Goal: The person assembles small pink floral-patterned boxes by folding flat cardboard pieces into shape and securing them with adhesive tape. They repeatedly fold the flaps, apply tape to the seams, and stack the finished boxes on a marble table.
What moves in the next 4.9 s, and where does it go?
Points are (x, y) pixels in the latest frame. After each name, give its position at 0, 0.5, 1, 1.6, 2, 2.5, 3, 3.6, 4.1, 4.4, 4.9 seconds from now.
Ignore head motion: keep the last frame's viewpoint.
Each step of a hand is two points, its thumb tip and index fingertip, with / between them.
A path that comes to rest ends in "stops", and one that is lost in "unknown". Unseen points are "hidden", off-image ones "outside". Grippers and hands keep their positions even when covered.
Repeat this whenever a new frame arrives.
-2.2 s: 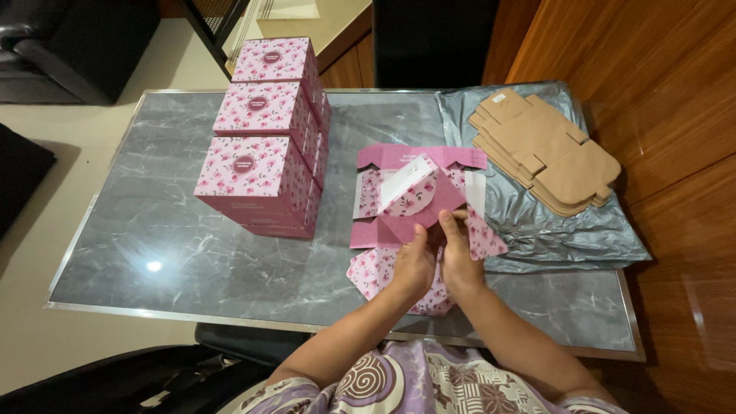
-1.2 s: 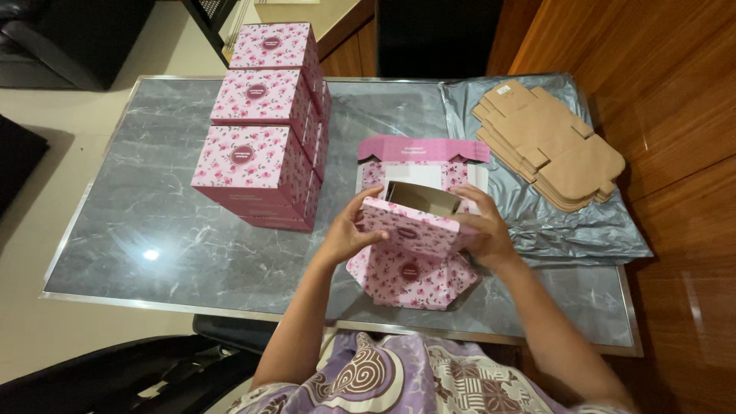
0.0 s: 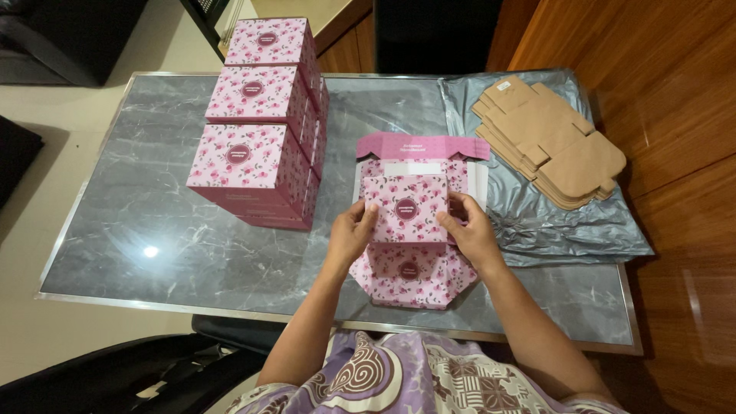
pink floral cardboard box: (406, 210) (406, 209) (411, 212) (400, 218) (399, 214) (412, 211) (415, 220) (392, 156) (295, 46) (267, 38) (268, 34)
left hand: (376, 206)/(377, 215) (373, 203)/(375, 199) (376, 210)/(376, 198) (382, 247)/(354, 183) (380, 241)/(358, 181) (383, 236)/(370, 181) (380, 207)/(379, 182) (358, 186)/(330, 138) (232, 34)/(241, 32) (208, 14)/(218, 15) (215, 21)/outside
right hand: (438, 214)/(444, 195) (437, 214)/(450, 190) (440, 220)/(451, 192) (439, 256)/(453, 237) (431, 252)/(450, 231) (456, 226)/(456, 190) (453, 219)/(452, 202) (424, 173)/(431, 154) (326, 53)/(326, 45) (291, 29)/(286, 31) (326, 35)/(323, 30)

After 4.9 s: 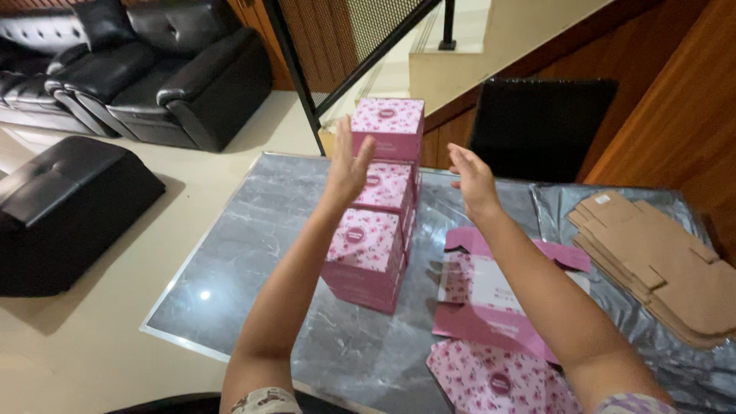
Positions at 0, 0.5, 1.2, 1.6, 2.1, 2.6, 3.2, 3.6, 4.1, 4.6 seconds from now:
pink floral cardboard box: (497, 322) (509, 326) (521, 338) (509, 337) (512, 335) (539, 319) (516, 264) (528, 299) (529, 294) (530, 284)
left hand: (372, 138)/(344, 114) (488, 341)/(482, 301) (472, 379)/(450, 349) (461, 390)/(449, 348) (458, 364)/(447, 333) (495, 367)/(497, 334) (527, 360)/(507, 310) (492, 334)/(489, 302) (525, 400)/(521, 388) (541, 388)/(530, 376)
right hand: (457, 154)/(451, 148) (515, 321)/(516, 289) outside/(512, 374) outside/(508, 371) outside/(494, 384) (571, 387)/(570, 383) (580, 376)/(581, 353) outside/(586, 408) (565, 401)/(572, 396) (551, 390)/(566, 386)

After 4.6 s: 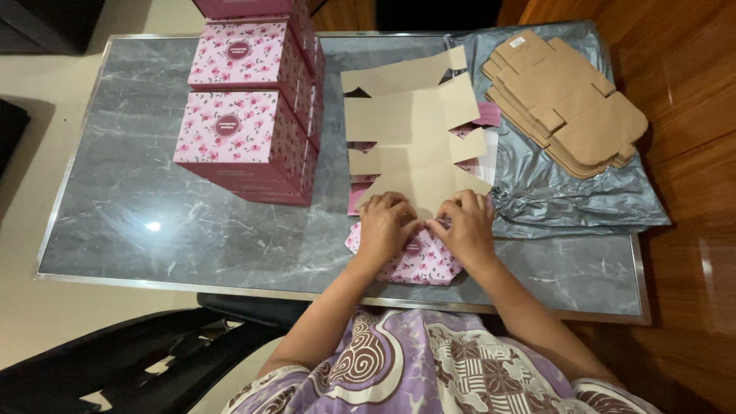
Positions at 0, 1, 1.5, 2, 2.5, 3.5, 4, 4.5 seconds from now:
pink floral cardboard box: (414, 136) (402, 138) (405, 150) (405, 158) (408, 170) (417, 182) (424, 193) (425, 193)
left hand: (420, 226)/(411, 218) (396, 225)/(361, 185) (406, 252)/(395, 209) (393, 232)/(356, 193) (399, 242)/(387, 197) (394, 214)/(334, 176) (400, 223)/(390, 169) (399, 169)/(402, 149)
right hand: (431, 226)/(442, 219) (462, 208)/(505, 173) (433, 238)/(433, 213) (437, 223)/(452, 193) (438, 236)/(434, 198) (443, 208)/(456, 187) (437, 223)/(434, 191) (446, 166)/(445, 154)

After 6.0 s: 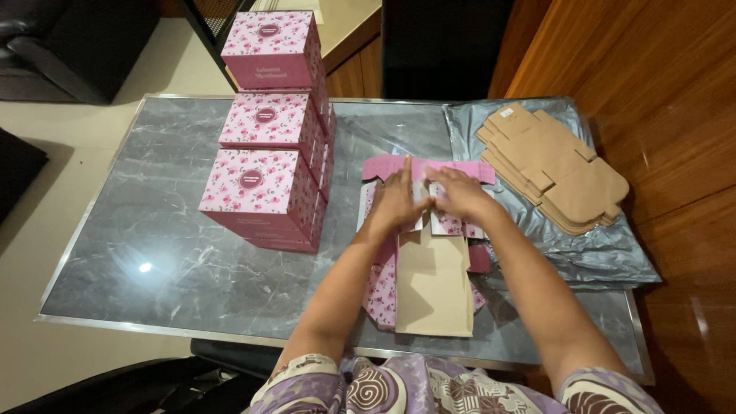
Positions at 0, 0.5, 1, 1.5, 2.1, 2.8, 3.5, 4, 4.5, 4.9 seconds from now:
pink floral cardboard box: (432, 244) (435, 246) (439, 241) (437, 245) (435, 229) (422, 211) (422, 211) (441, 217) stops
left hand: (430, 201)/(405, 155) (383, 200)/(369, 172) (381, 203)/(365, 174) (377, 206)/(362, 178) (374, 230)/(353, 187) (361, 239)/(356, 217) (385, 255)/(361, 231) (386, 259)/(374, 236) (391, 268)/(392, 263) (397, 276)/(398, 272)
right hand: (432, 204)/(428, 167) (408, 192)/(410, 148) (437, 175)/(437, 143) (448, 191)/(445, 173) (433, 265)/(427, 250) (491, 258)/(518, 233) (456, 249)/(488, 220) (440, 280)/(433, 269) (459, 257)/(453, 250) (454, 241)/(454, 232)

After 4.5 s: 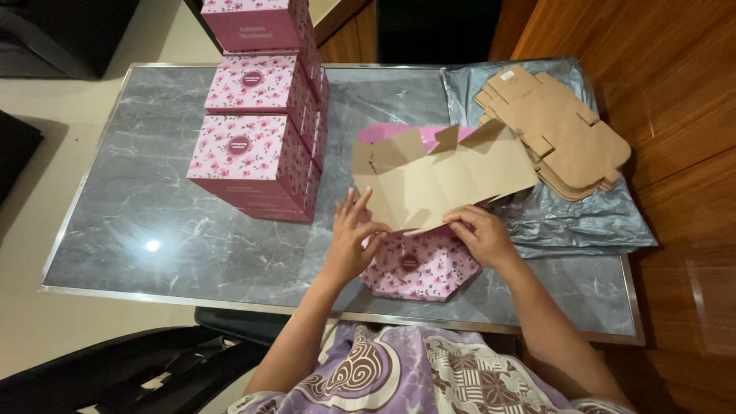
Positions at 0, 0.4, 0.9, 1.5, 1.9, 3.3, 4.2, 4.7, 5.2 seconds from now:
pink floral cardboard box: (435, 182) (436, 181) (423, 163) (406, 149) (404, 150) (431, 167) (440, 163) (424, 175) (412, 179)
left hand: (384, 237)/(385, 232) (390, 244)/(391, 241) (418, 217)/(418, 210) (425, 207)/(426, 204) (425, 198)/(421, 217) (368, 191)/(374, 177) (398, 216)/(410, 193) (424, 215)/(419, 206) (430, 211)/(427, 206)
right hand: (452, 224)/(447, 218) (448, 209)/(448, 200) (441, 227)/(458, 209) (433, 251)/(437, 227) (437, 248)/(436, 231) (433, 243)/(437, 232) (446, 231)/(438, 222) (458, 244)/(449, 239) (457, 227)/(461, 220)

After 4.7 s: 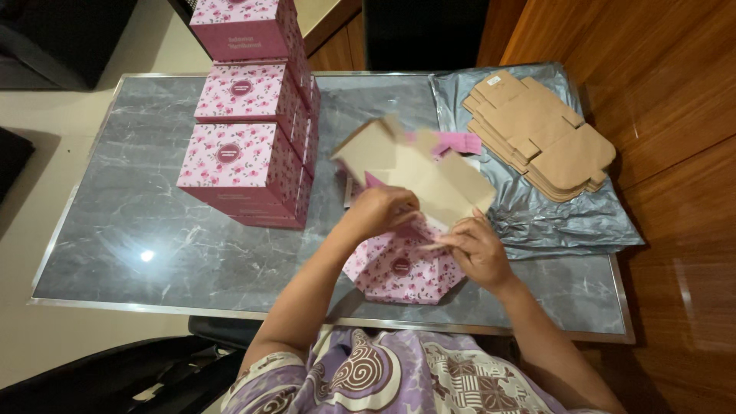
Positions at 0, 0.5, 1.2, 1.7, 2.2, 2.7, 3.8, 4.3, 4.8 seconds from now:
pink floral cardboard box: (416, 178) (405, 182) (406, 181) (406, 180) (406, 173) (404, 171) (410, 178) (412, 184) (394, 184)
left hand: (416, 218)/(412, 208) (422, 213)/(419, 209) (419, 218)/(438, 201) (365, 200)/(357, 177) (397, 222)/(401, 216) (417, 208)/(417, 200) (410, 201)/(412, 202) (421, 213)/(420, 215) (410, 224)/(428, 203)
right hand: (451, 246)/(442, 240) (450, 229)/(453, 222) (439, 232)/(440, 223) (449, 227)/(449, 222) (443, 218)/(444, 211) (428, 204)/(430, 199) (430, 231)/(433, 221) (434, 223)/(437, 221) (436, 223)/(441, 224)

